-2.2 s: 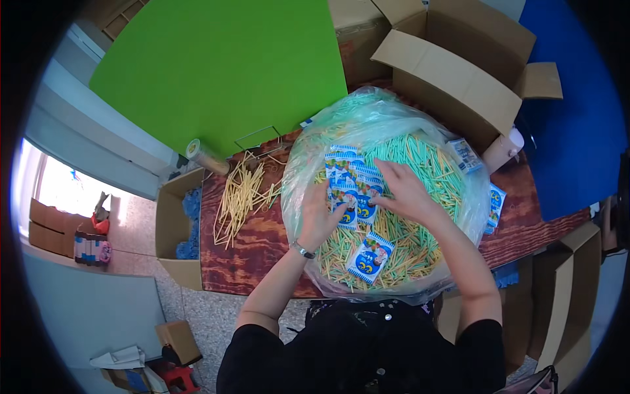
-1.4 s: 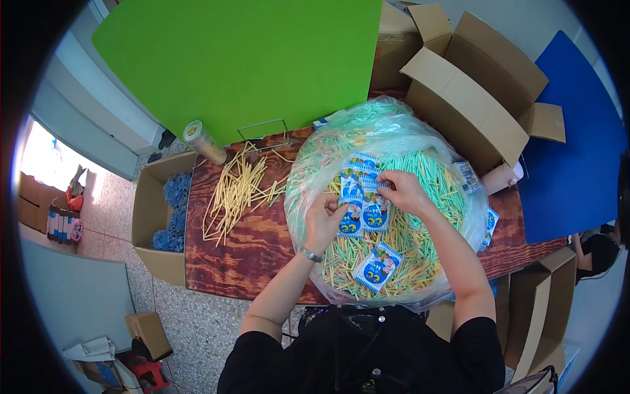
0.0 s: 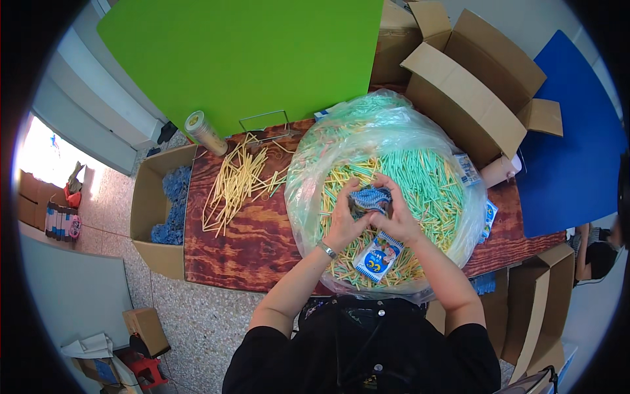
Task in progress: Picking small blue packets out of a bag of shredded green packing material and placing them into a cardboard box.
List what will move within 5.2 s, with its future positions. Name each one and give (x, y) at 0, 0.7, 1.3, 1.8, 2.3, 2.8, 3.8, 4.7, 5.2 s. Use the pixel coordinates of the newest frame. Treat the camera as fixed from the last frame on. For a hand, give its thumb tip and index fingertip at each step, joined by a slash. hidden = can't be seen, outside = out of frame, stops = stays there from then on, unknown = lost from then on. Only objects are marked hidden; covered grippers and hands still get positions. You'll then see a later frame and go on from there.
stack of blue packets: (370, 201) (365, 208) (385, 225) (457, 313) (442, 297) (446, 294) hidden hidden hidden
small blue and white packet: (378, 257) (378, 257) (378, 257) (378, 257) (378, 257) (378, 257) (378, 257) (380, 253) (391, 238)
left hand: (374, 214)/(355, 180) (364, 224)/(349, 185) (379, 221)/(381, 204) (449, 292)/(473, 280) (436, 284)/(452, 276) (440, 286)/(451, 276) (447, 287)/(460, 279) (368, 254)/(368, 244) (384, 238)/(384, 239)
right hand: (369, 219)/(379, 175) (367, 226)/(388, 178) (395, 249)/(459, 193) (451, 312)/(459, 310) (438, 292)/(446, 293) (438, 288)/(453, 295) (472, 318)/(471, 317) (395, 242)/(397, 238) (396, 231)/(399, 225)

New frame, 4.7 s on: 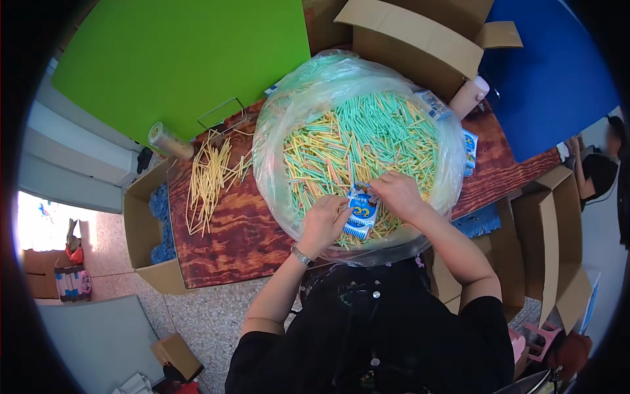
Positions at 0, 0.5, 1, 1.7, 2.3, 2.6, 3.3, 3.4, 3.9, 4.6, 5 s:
small blue and white packet: (361, 208) (365, 187) (349, 196) (341, 181) (343, 177) (344, 176) (339, 178) (339, 178) (339, 179) (387, 172) (373, 160)
left hand: (349, 212)/(346, 202) (359, 190)/(360, 191) (352, 201)/(342, 199) (345, 190)/(329, 198) (348, 183)/(338, 192) (348, 183)/(343, 186) (345, 186)/(340, 190) (344, 187)/(340, 189) (346, 186)/(341, 187) (388, 181)/(390, 171) (372, 168)/(377, 143)
right hand: (375, 194)/(376, 189) (367, 178)/(370, 172) (352, 190)/(349, 180) (364, 139)/(376, 127) (379, 119)/(382, 124) (391, 129)/(387, 133) (386, 136)/(382, 143) (385, 140)/(384, 143) (389, 142)/(395, 140) (393, 132)/(383, 137) (381, 159)/(377, 164)

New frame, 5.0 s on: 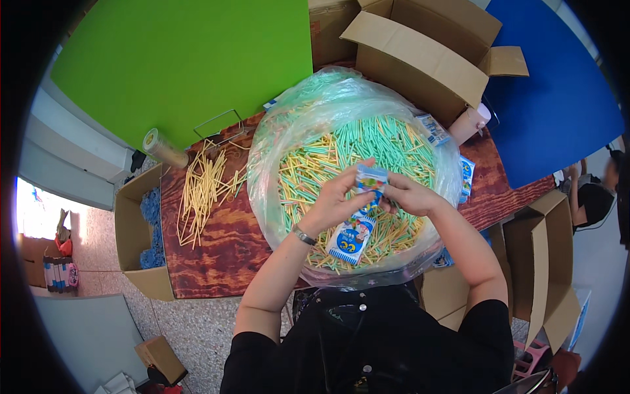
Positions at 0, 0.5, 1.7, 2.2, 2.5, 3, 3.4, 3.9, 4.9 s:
small blue and white packet: (368, 188) (342, 197) (347, 201) (356, 199) (357, 198) (351, 205) (354, 207) (363, 197) (306, 151)
left hand: (367, 196)/(374, 171) (343, 208)/(338, 196) (348, 204)/(343, 195) (356, 209)/(347, 195) (353, 208)/(346, 197) (353, 208)/(349, 197) (353, 211)/(350, 199) (351, 204)/(347, 193) (295, 146)/(292, 146)
right hand: (377, 187)/(372, 191) (379, 175)/(385, 180) (372, 192)/(371, 184) (387, 138)/(366, 125) (358, 172)/(343, 157) (351, 187)/(337, 171) (344, 204)/(327, 177) (381, 190)/(365, 178) (323, 137)/(322, 131)

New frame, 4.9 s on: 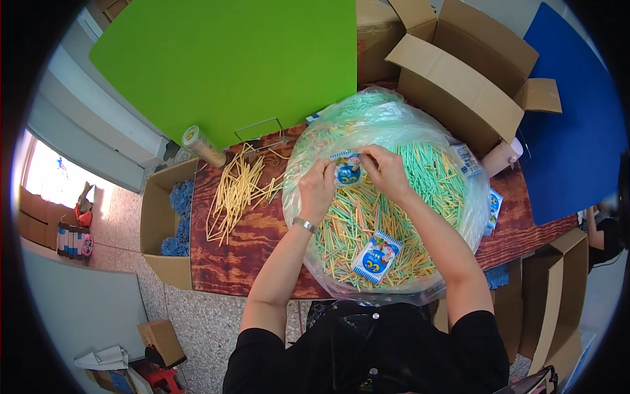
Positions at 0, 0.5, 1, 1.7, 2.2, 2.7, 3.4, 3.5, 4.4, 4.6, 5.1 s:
small blue and white packet: (376, 258) (376, 258) (375, 250) (385, 234) (383, 223) (373, 220) (400, 198) (388, 193) (373, 212) (371, 219) (371, 222)
bunch of green sticks: hidden hidden hidden hidden hidden hidden hidden hidden hidden (431, 202) (383, 206)
left hand: (335, 163)/(331, 163) (332, 154)/(329, 151) (342, 176)/(336, 163) (382, 240)/(381, 239) (381, 233)/(368, 230) (372, 227)/(361, 226) (396, 191)/(404, 185) (385, 190)/(391, 186) (366, 220)/(366, 210) (364, 220)/(361, 219) (371, 220)/(377, 218)
right hand: (363, 157)/(362, 152) (368, 165)/(367, 158) (399, 241)/(401, 237) (391, 233)/(391, 226) (414, 170)/(424, 163) (425, 171)/(430, 168) (404, 216)/(402, 221) (404, 215)/(401, 219) (436, 211)/(437, 212) (440, 207)/(444, 203) (382, 212)/(380, 195)

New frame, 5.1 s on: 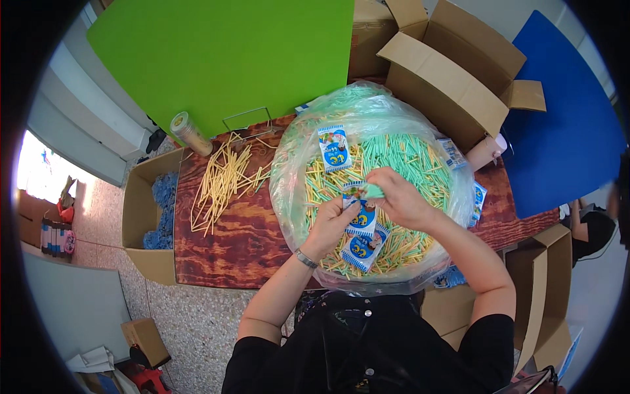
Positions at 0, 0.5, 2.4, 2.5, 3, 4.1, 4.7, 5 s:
small blue and white packet: (360, 207) (365, 212) (361, 176) (359, 176) (333, 154) stops
small blue and white packet: (363, 249) (363, 249) (363, 249) (363, 249) (363, 249) (368, 222) (364, 209) (362, 202)
bunch of green sticks: (372, 191) (378, 211) hidden hidden hidden hidden hidden hidden
left hand: (360, 207)/(365, 205) (365, 218)/(361, 212) (355, 186)/(357, 177) (348, 182)/(352, 173) (340, 183)/(343, 171) (367, 227)/(361, 225) (364, 215)/(355, 216) (362, 212)/(357, 211)
right hand: (372, 197)/(369, 181) (383, 216)/(374, 201) (381, 178)/(374, 136) (370, 171)/(367, 142) (361, 174)/(363, 163) (377, 221)/(382, 214) (408, 176)/(414, 171) (412, 170)/(419, 169)

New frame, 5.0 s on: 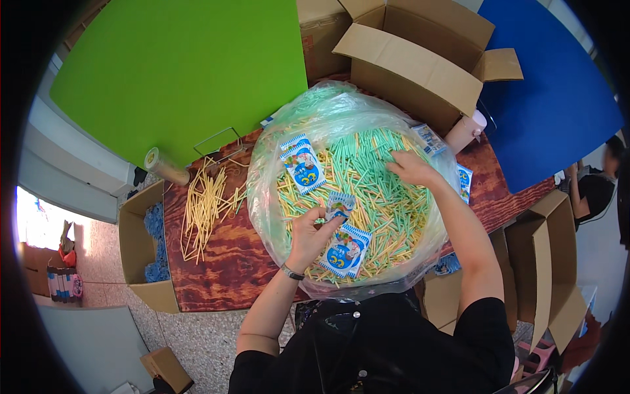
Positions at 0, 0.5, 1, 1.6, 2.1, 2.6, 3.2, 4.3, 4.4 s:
small blue and white packet: (339, 210) (343, 207) (336, 216) (330, 212) (332, 211) (331, 207) (305, 178) (306, 183) (306, 183)
small blue and white packet: (345, 252) (345, 252) (345, 252) (345, 252) (345, 252) (345, 252) (345, 252) (345, 231) (343, 228)
bunch of green sticks: hidden (372, 184) (353, 203) (341, 202) (347, 202) hidden hidden hidden hidden
left hand: (340, 220)/(335, 220) (344, 216)/(331, 213) (341, 217)/(332, 211) (343, 211)/(324, 216) (344, 213)/(324, 220) (344, 215)/(332, 206) (321, 202)/(314, 183) (349, 236)/(337, 236) (346, 235)/(332, 234)
right hand: (389, 165)/(396, 163) (377, 196)/(387, 187) (376, 197)/(374, 192) (372, 193)/(367, 188) (371, 197)/(372, 188) (357, 192)/(346, 171) (316, 162)/(316, 156) (358, 228)/(358, 220) (363, 215)/(360, 208)

